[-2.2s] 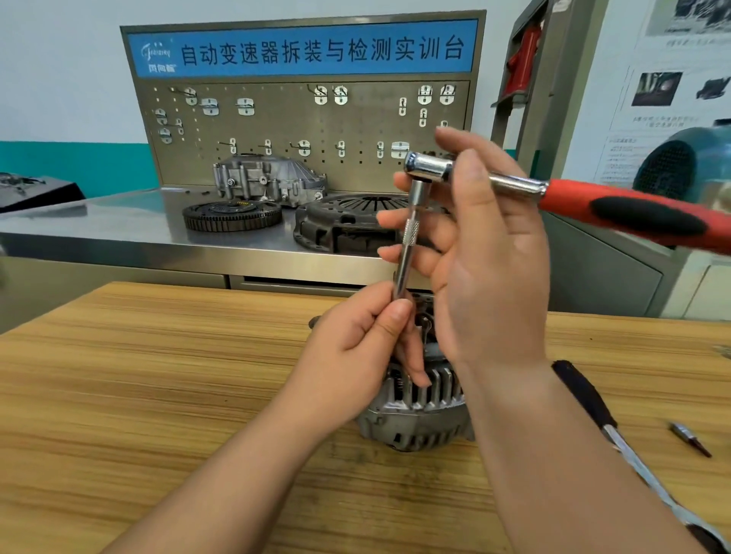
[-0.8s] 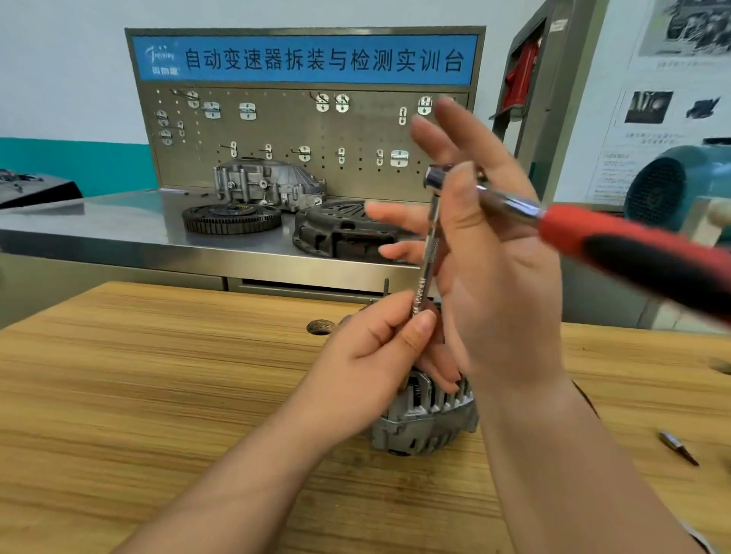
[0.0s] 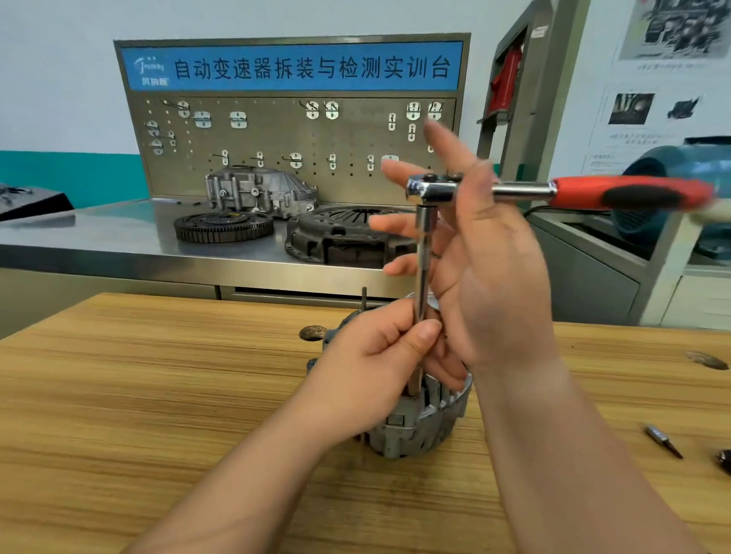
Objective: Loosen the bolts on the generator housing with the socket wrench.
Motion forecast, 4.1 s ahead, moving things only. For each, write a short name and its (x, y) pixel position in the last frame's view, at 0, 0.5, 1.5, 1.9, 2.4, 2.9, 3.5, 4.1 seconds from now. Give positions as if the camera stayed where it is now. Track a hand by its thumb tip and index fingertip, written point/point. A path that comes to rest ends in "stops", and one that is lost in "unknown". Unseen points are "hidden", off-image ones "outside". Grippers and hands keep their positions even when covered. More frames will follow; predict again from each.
red-handled ratchet socket wrench with extension: (544, 191) (520, 180) (533, 189) (557, 203) (549, 202) (558, 196) (554, 202) (533, 189)
left hand: (435, 323)/(448, 348) (443, 319)/(455, 348) (433, 325)/(447, 355) (441, 320)/(454, 351) (439, 302)/(444, 345) (440, 308)/(449, 341) (439, 314)/(453, 347) (447, 319)/(458, 356)
right hand: (465, 152)/(419, 123) (489, 162)/(417, 147) (476, 166)/(417, 139) (505, 159)/(418, 132) (490, 163)/(420, 147) (489, 159)/(434, 122) (497, 169)/(432, 129) (494, 167)/(415, 140)

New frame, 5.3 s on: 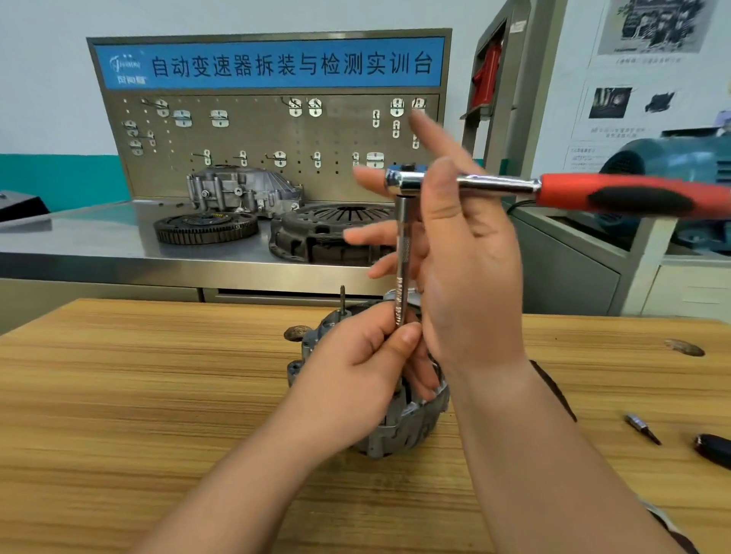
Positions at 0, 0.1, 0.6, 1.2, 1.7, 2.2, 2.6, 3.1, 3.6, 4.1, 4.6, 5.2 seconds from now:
red-handled ratchet socket wrench with extension: (531, 187) (482, 210) (523, 205) (485, 211) (544, 196) (528, 189) (491, 204) (487, 203) (472, 202) (491, 195) (474, 198) (518, 180)
left hand: (412, 322)/(426, 352) (413, 328)/(430, 361) (419, 319)/(436, 349) (422, 321)/(446, 348) (431, 324)/(432, 339) (420, 328)/(439, 339) (409, 329)/(424, 339) (407, 326)/(419, 346) (412, 321)/(421, 338) (408, 329)/(434, 337) (410, 328)/(431, 350) (413, 320)/(435, 343)
right hand: (430, 154)/(405, 110) (414, 158)/(416, 94) (422, 154)/(414, 89) (412, 156)/(397, 97) (445, 154)/(396, 120) (478, 150)/(374, 146) (410, 167)/(402, 109) (413, 160)/(415, 95) (393, 156)/(390, 79) (400, 165)/(392, 102) (402, 156)/(406, 86) (435, 149)/(402, 103)

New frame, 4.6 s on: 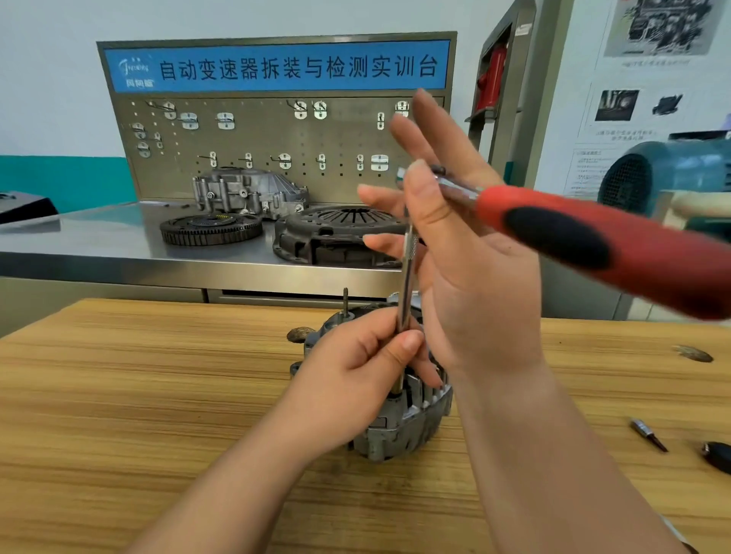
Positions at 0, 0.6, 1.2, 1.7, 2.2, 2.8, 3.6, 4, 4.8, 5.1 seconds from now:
red-handled ratchet socket wrench with extension: (476, 201) (521, 184) (503, 184) (509, 183) (509, 186) (504, 183) (479, 197) (502, 185) (525, 184) (479, 198)
right hand: (404, 159)/(409, 90) (437, 153)/(404, 107) (470, 157)/(392, 149) (466, 157)/(394, 146) (467, 157)/(400, 146) (448, 159)/(391, 144) (407, 159)/(402, 90) (399, 164)/(387, 109) (453, 159)/(402, 139) (406, 162)/(400, 107)

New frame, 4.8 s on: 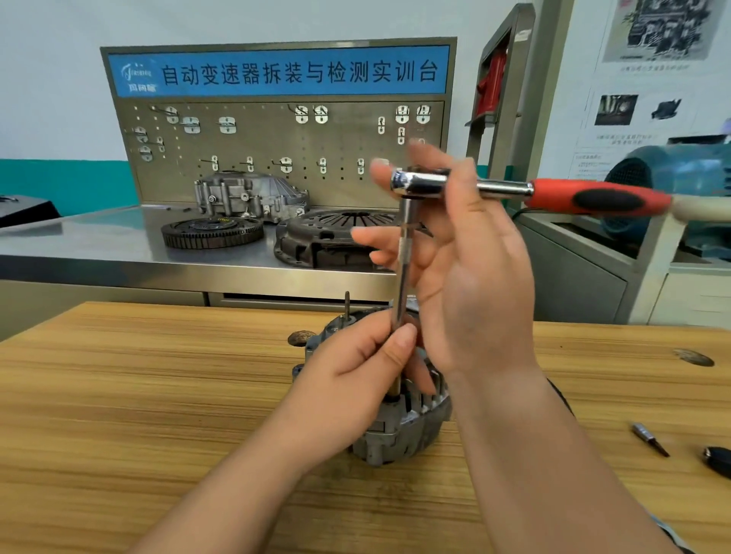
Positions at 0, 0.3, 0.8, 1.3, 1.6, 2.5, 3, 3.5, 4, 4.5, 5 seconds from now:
red-handled ratchet socket wrench with extension: (523, 191) (478, 204) (506, 196) (516, 191) (527, 187) (484, 197) (509, 198) (517, 196) (492, 202) (499, 182) (519, 205)
left hand: (409, 325)/(430, 354) (408, 322)/(422, 354) (417, 329)/(427, 359) (413, 333)/(433, 348) (413, 334)/(436, 348) (417, 337)/(431, 358) (415, 327)/(434, 344) (416, 317)/(436, 333) (415, 327)/(429, 352) (418, 329)/(439, 342) (414, 324)/(423, 360)
right hand: (453, 166)/(403, 146) (406, 169)/(400, 116) (409, 169)/(395, 113) (419, 160)/(398, 101) (467, 158)/(393, 139) (401, 171)/(391, 124) (419, 164)/(407, 112) (427, 162)/(416, 109) (421, 158)/(424, 89) (397, 171)/(399, 111) (416, 169)/(411, 108)

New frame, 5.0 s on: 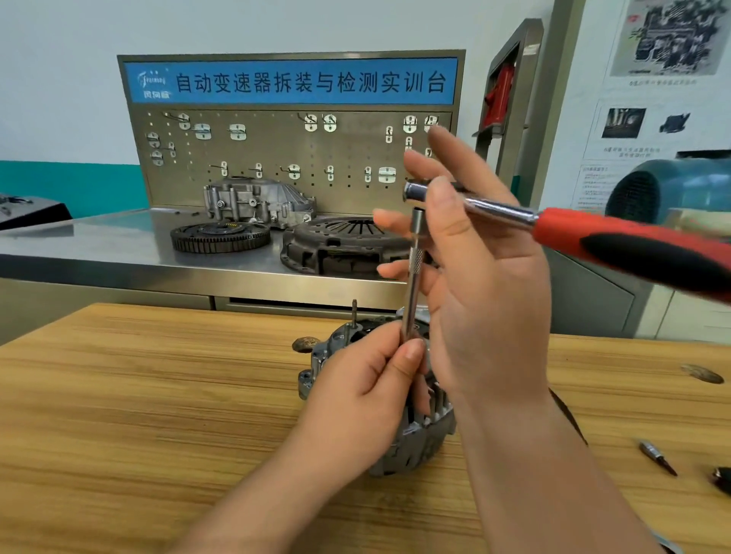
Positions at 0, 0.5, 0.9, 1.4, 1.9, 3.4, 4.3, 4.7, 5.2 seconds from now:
red-handled ratchet socket wrench with extension: (529, 220) (531, 196) (520, 201) (517, 201) (529, 204) (536, 207) (486, 225) (527, 198) (523, 197)
left hand: (422, 336)/(430, 372) (421, 339)/(435, 360) (425, 336)/(439, 356) (426, 335)/(442, 348) (411, 330)/(434, 351) (421, 337)/(438, 350) (417, 335)/(438, 371) (413, 333)/(435, 355) (411, 333)/(432, 352)
right hand: (428, 184)/(424, 125) (432, 178)/(411, 131) (476, 173)/(402, 148) (474, 172)/(395, 159) (459, 172)/(391, 155) (459, 172)/(418, 130) (402, 176)/(421, 93) (419, 184)/(411, 129) (405, 191)/(409, 139)

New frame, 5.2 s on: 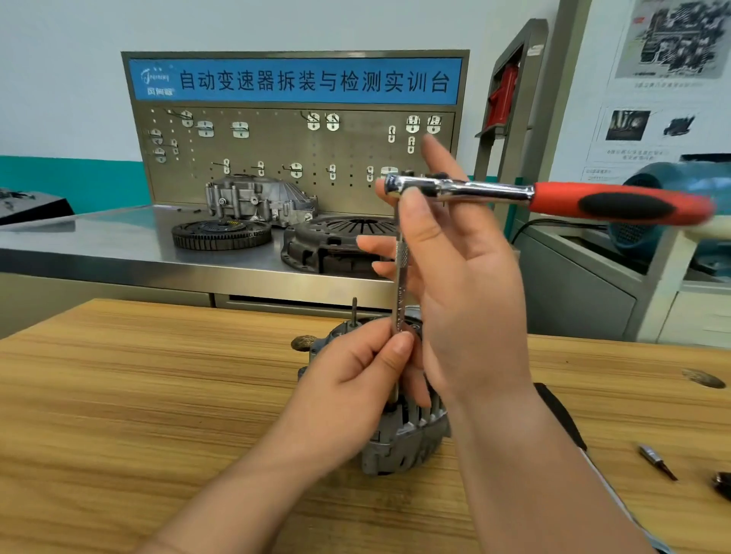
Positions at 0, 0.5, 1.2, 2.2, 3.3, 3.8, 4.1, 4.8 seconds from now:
red-handled ratchet socket wrench with extension: (524, 195) (522, 193) (494, 216) (524, 187) (522, 208) (485, 211) (518, 190) (493, 215)
left hand: (409, 332)/(430, 352) (421, 322)/(438, 358) (417, 330)/(451, 354) (415, 330)/(433, 362) (415, 331)/(432, 351) (419, 331)/(441, 362) (418, 330)/(439, 356) (418, 334)/(432, 367)
right hand: (404, 188)/(409, 135) (459, 169)/(399, 137) (413, 177)/(410, 110) (428, 179)/(401, 136) (431, 175)/(404, 123) (411, 168)/(409, 98) (466, 165)/(410, 145) (407, 177)/(386, 135)

